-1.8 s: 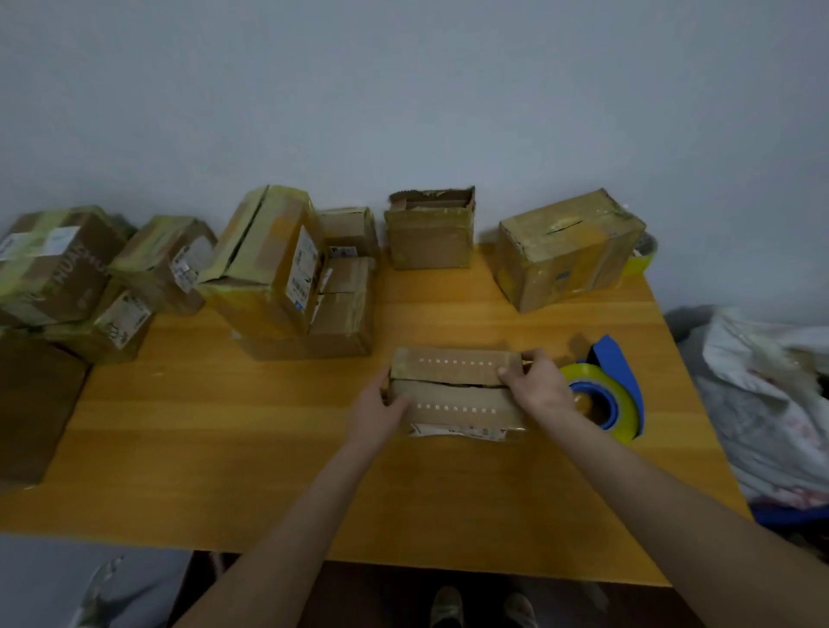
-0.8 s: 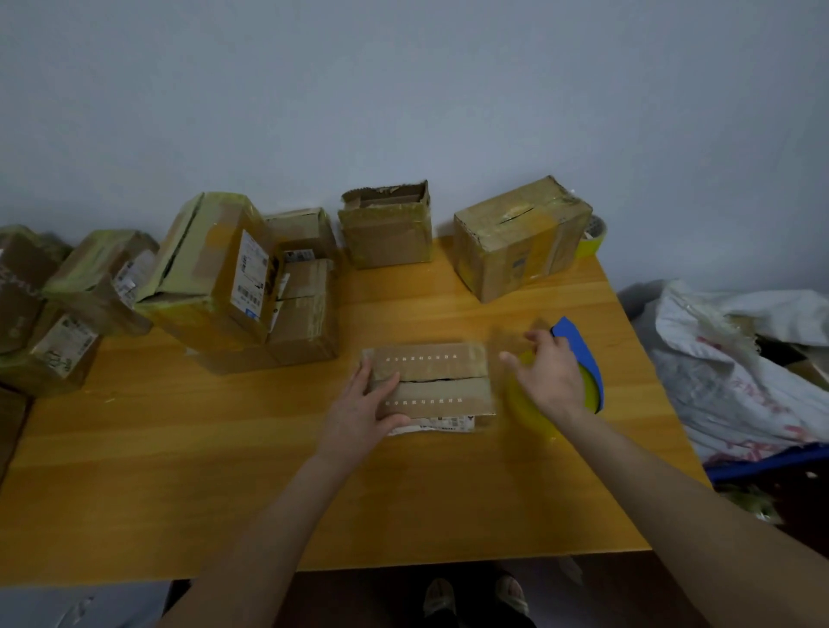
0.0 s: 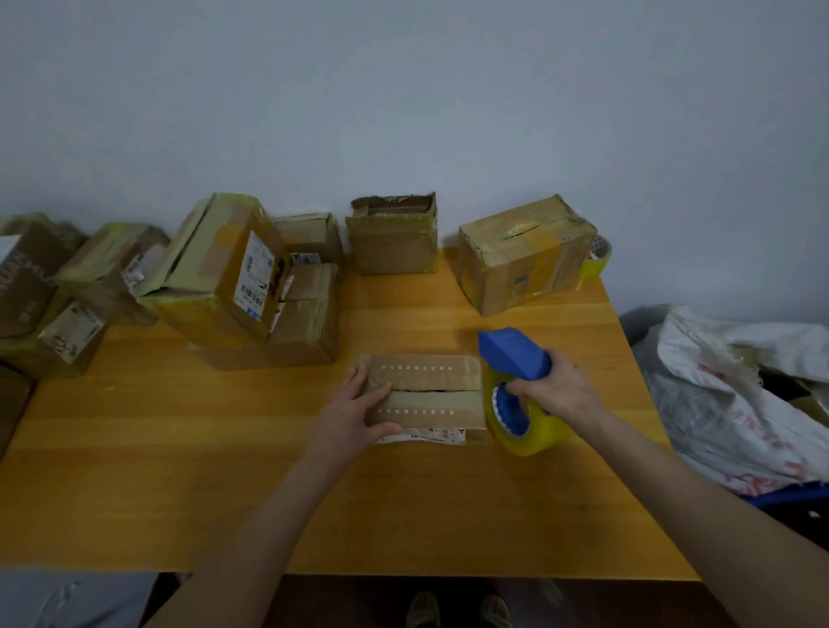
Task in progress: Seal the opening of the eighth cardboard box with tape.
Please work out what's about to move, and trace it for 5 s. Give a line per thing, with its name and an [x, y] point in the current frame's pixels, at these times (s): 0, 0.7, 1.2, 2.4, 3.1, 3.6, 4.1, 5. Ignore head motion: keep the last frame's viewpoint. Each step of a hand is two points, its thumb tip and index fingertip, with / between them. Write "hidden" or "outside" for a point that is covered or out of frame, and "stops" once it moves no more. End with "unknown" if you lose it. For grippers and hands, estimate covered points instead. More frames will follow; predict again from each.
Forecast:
small cardboard box with white dots: [420, 396] [417, 404] [407, 408] [407, 408] [407, 408] [416, 405] [427, 401] [417, 397]
blue tape dispenser with yellow roll: [521, 388] [448, 354] [430, 362] [431, 368] [430, 368] [432, 369] [526, 381] [542, 385]
left hand: [401, 426]/[388, 379] [401, 429]/[381, 375] [348, 347]/[360, 363] [307, 384]/[306, 403] [335, 394]/[321, 375] [396, 419]/[378, 371] [399, 426]/[390, 368] [423, 423]/[422, 372]
right hand: [504, 388]/[531, 360] [453, 370]/[451, 323] [441, 381]/[430, 338] [431, 373]/[410, 320] [430, 373]/[411, 323] [420, 377]/[399, 317] [512, 395]/[476, 342] [543, 401]/[513, 345]

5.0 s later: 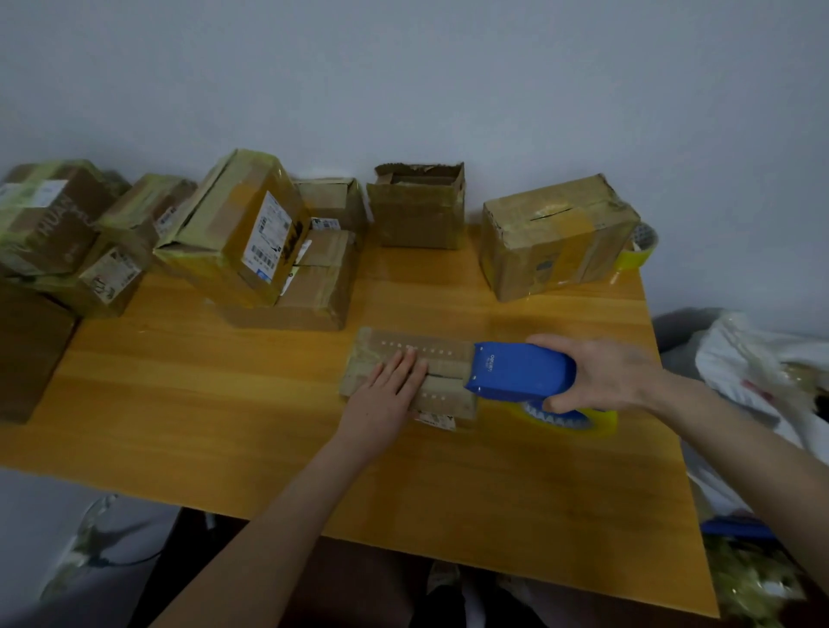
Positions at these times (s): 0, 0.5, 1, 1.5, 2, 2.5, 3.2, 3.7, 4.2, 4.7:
small cardboard box with white dots: [411, 378] [419, 376] [426, 376] [425, 376] [423, 379] [413, 380] [441, 350] [460, 346] stops
blue tape dispenser with yellow roll: [540, 385] [556, 398] [584, 404] [557, 401] [574, 368] [524, 380] [572, 348] [561, 346] [530, 377] [566, 399]
left hand: [417, 404]/[422, 353] [487, 417]/[474, 352] [482, 414]/[475, 355] [477, 417]/[479, 358] [465, 386]/[440, 337] [485, 404]/[450, 357] [435, 405]/[462, 364] [465, 310]/[479, 342] [450, 360]/[452, 370] [393, 370]/[390, 388]
right hand: [540, 401]/[518, 337] [548, 417]/[535, 355] [580, 421]/[557, 356] [535, 409]/[520, 363] [544, 352]/[552, 332] [498, 373]/[516, 344] [561, 356]/[573, 328] [571, 382]/[556, 321] [539, 404]/[514, 337] [571, 418]/[545, 353]

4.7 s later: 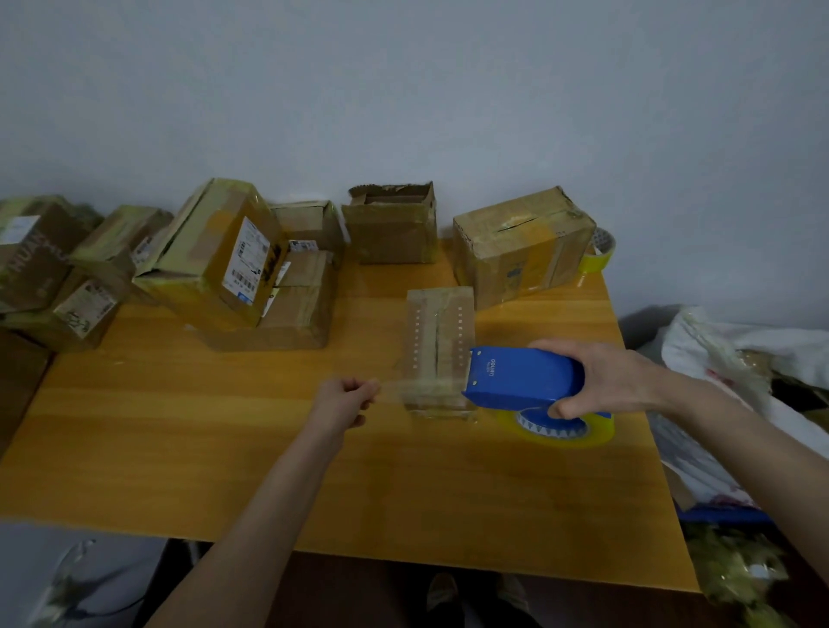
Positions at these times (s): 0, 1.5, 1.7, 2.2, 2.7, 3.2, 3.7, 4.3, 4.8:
blue tape dispenser with yellow roll: [539, 392] [526, 404] [527, 405] [544, 411] [536, 406] [546, 368] [517, 363] [525, 365] [525, 365]
left hand: [376, 379]/[374, 397] [376, 384]/[362, 378] [399, 378]/[404, 353] [433, 421]/[449, 370] [436, 418]/[450, 365] [446, 414]/[452, 363] [453, 408]/[447, 365] [409, 386]/[394, 364] [402, 393]/[393, 384]
right hand: [545, 410]/[517, 351] [528, 419]/[506, 365] [525, 421]/[506, 364] [544, 429]/[522, 361] [521, 417]/[496, 372] [530, 349]/[534, 334] [534, 339]/[529, 353] [444, 382]/[463, 358] [457, 387]/[469, 356]

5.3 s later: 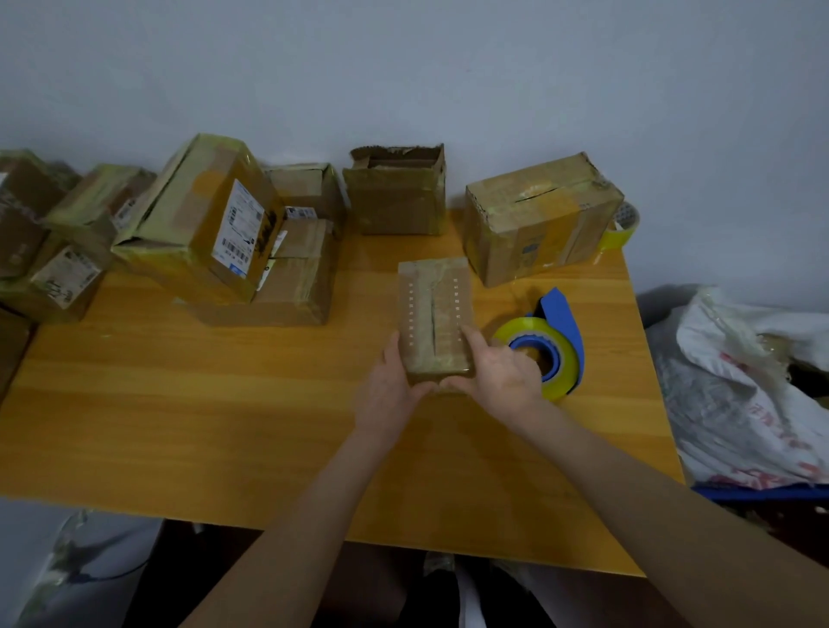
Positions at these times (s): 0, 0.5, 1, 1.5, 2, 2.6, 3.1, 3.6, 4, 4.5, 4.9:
small cardboard box with white dots: [435, 322] [437, 324] [412, 340] [409, 357] [436, 339] stops
blue tape dispenser with yellow roll: [541, 348] [541, 348] [541, 348] [541, 348] [537, 352] [549, 353] [559, 332] [521, 350] [518, 374] [579, 400] [563, 404]
left hand: [437, 383]/[392, 334] [414, 380]/[392, 325] [390, 377]/[400, 324] [395, 353]/[360, 323] [453, 377]/[406, 315] [455, 381]/[413, 316] [436, 309]/[412, 294] [441, 328]/[443, 336] [415, 345]/[415, 357] [364, 373]/[363, 387] [375, 379]/[370, 398]
right hand: [440, 376]/[468, 319] [456, 373]/[459, 317] [436, 377]/[429, 370] [432, 362]/[461, 340] [539, 354]/[577, 355] [539, 355]/[563, 318] [561, 350]/[559, 306] [529, 381]/[509, 314] [520, 394]/[501, 328] [582, 421]/[558, 357] [565, 426]/[543, 365]

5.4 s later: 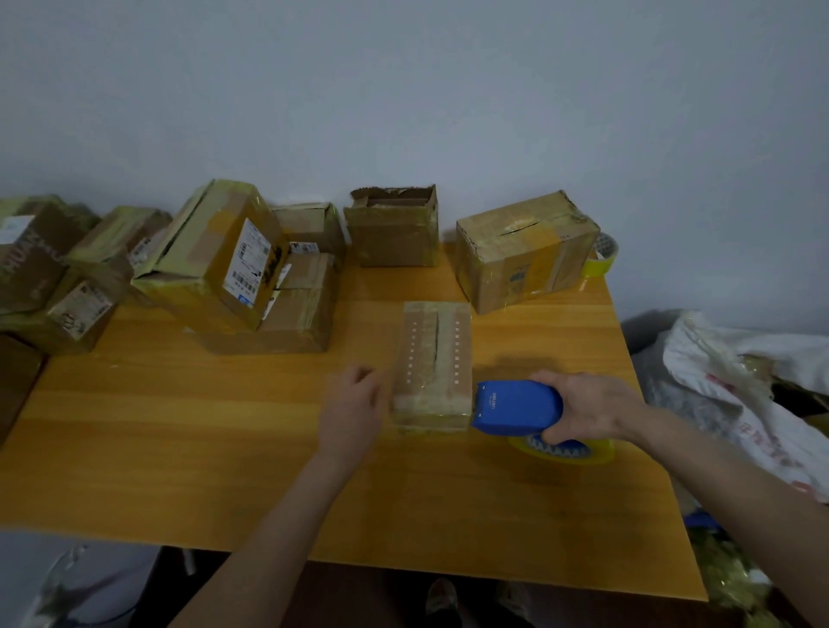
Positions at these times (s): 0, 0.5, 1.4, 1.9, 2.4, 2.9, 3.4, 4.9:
blue tape dispenser with yellow roll: [540, 420] [549, 417] [542, 420] [532, 366] [550, 371] stops
left hand: [387, 385]/[390, 366] [447, 436]/[461, 380] [450, 432]/[462, 376] [433, 388]/[426, 353] [378, 388]/[366, 358] [394, 397]/[382, 387] [401, 403]/[391, 395] [380, 386]/[386, 365]
right hand: [539, 435]/[520, 384] [559, 442]/[531, 384] [525, 429]/[513, 389] [532, 345]/[541, 358] [533, 348]/[549, 331] [450, 390]/[469, 381] [451, 409]/[465, 374] [445, 374]/[471, 346]

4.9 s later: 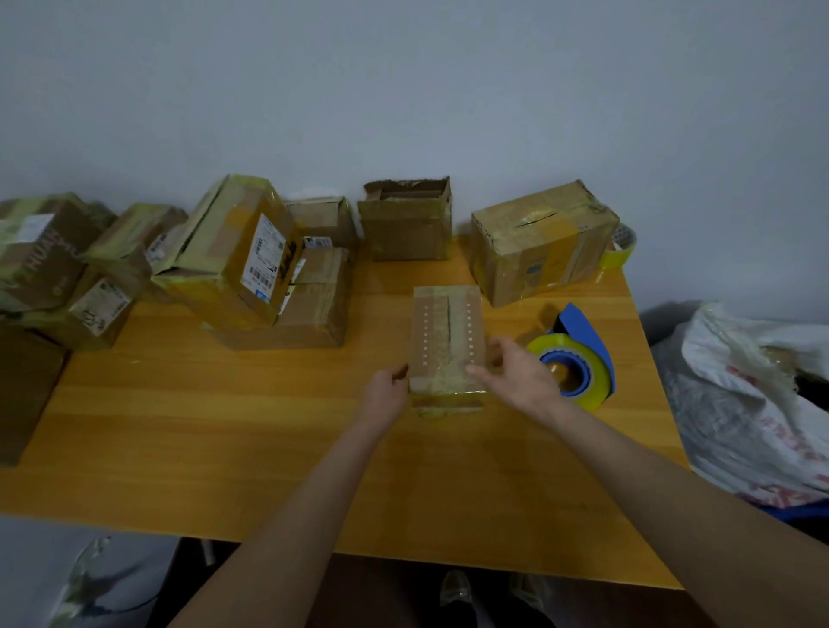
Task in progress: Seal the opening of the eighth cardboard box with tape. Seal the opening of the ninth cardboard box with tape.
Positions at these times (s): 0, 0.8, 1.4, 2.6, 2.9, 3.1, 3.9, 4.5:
small cardboard box with white dots: [447, 348] [417, 289] [95, 188] [60, 386] stops
tall cardboard box with orange tape and side label: [227, 253] [227, 253] [227, 253] [227, 253] [214, 248] [239, 232] [431, 338] [445, 386]
left hand: [397, 378]/[403, 357] [383, 339]/[370, 310] outside/[5, 247] [77, 303]/[91, 292] [146, 245]/[143, 242] [190, 233]/[194, 233] [418, 310]/[393, 305] [415, 402]/[423, 325]
right hand: [463, 366]/[489, 338] [426, 347]/[449, 327] [78, 272]/[114, 239] [65, 297]/[67, 275] [193, 245]/[243, 231] [225, 239]/[256, 238] [432, 354]/[452, 351] [485, 333]/[514, 303]

